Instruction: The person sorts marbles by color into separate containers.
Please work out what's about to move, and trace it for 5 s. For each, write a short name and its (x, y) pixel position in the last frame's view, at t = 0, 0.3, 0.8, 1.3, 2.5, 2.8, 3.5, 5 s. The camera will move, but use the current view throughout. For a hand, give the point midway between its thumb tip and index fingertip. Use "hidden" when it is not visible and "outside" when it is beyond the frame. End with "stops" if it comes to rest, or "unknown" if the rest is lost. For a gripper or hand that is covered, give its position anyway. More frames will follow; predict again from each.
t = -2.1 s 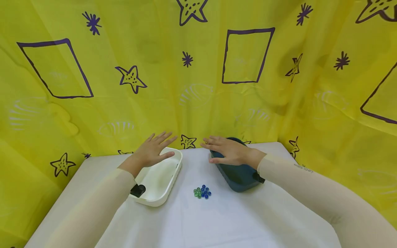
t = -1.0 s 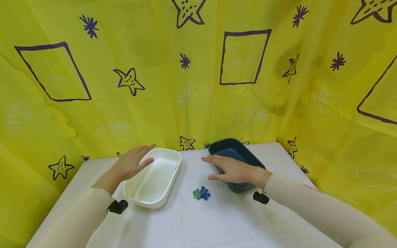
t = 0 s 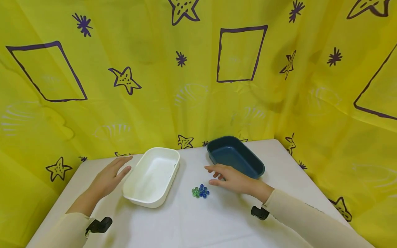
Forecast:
left hand: (133, 163) (130, 165) (128, 170) (127, 172) (127, 180) (128, 181) (128, 183) (128, 184)
right hand: (209, 175) (209, 175) (210, 174) (209, 180) (211, 191) stops

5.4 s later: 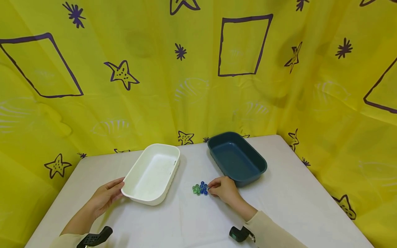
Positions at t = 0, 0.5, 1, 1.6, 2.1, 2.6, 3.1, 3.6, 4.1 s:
blue glass marble: (208, 189) (210, 189) (210, 191) (206, 192) (202, 191) (199, 189) (197, 188) (194, 185) (191, 186)
right hand: (212, 191) (213, 191) (212, 193) (209, 194) (206, 192) (202, 190) (200, 189) (197, 186) (194, 187)

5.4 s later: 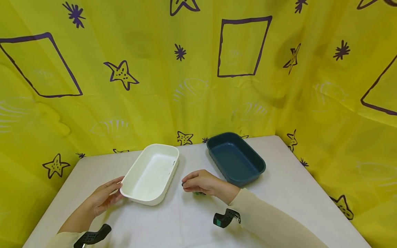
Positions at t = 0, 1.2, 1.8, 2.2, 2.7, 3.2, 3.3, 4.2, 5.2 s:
blue glass marble: (183, 185) (174, 181) (169, 182) (165, 182) (163, 180) (159, 180) (158, 180) (151, 178) (141, 180)
right hand: (186, 185) (176, 182) (171, 182) (167, 182) (164, 181) (160, 181) (159, 180) (153, 179) (145, 182)

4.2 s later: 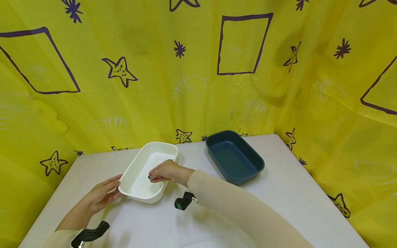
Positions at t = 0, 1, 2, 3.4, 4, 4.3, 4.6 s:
blue glass marble: (150, 177) (141, 180) (173, 158) stops
right hand: (152, 177) (143, 180) (144, 179) (187, 170) (197, 174) (199, 176) (200, 177)

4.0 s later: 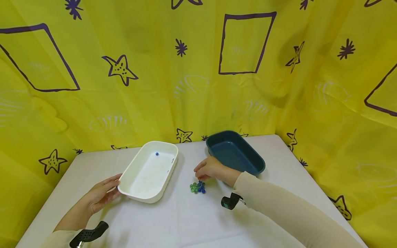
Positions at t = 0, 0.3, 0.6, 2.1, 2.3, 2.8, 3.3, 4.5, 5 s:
blue glass marble: (200, 182) (200, 182) (200, 182) (200, 182) (200, 182) (200, 181) (199, 181) (196, 176) (191, 175)
right hand: (197, 174) (199, 177) (201, 177) (202, 181) (202, 182) (202, 182) (202, 181) (198, 176) (194, 173)

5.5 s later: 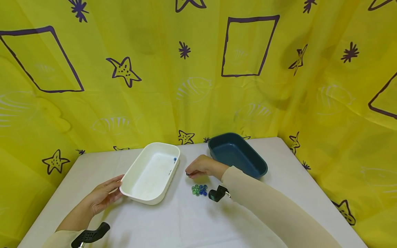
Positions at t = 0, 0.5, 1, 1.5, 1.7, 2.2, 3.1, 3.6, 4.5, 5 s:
blue glass marble: (187, 174) (175, 172) (165, 172) (160, 174) (158, 175) (156, 173) (150, 176) (139, 181) stops
right hand: (189, 173) (178, 170) (171, 170) (165, 172) (163, 173) (159, 174) (154, 178) (155, 178) (180, 171) (197, 175)

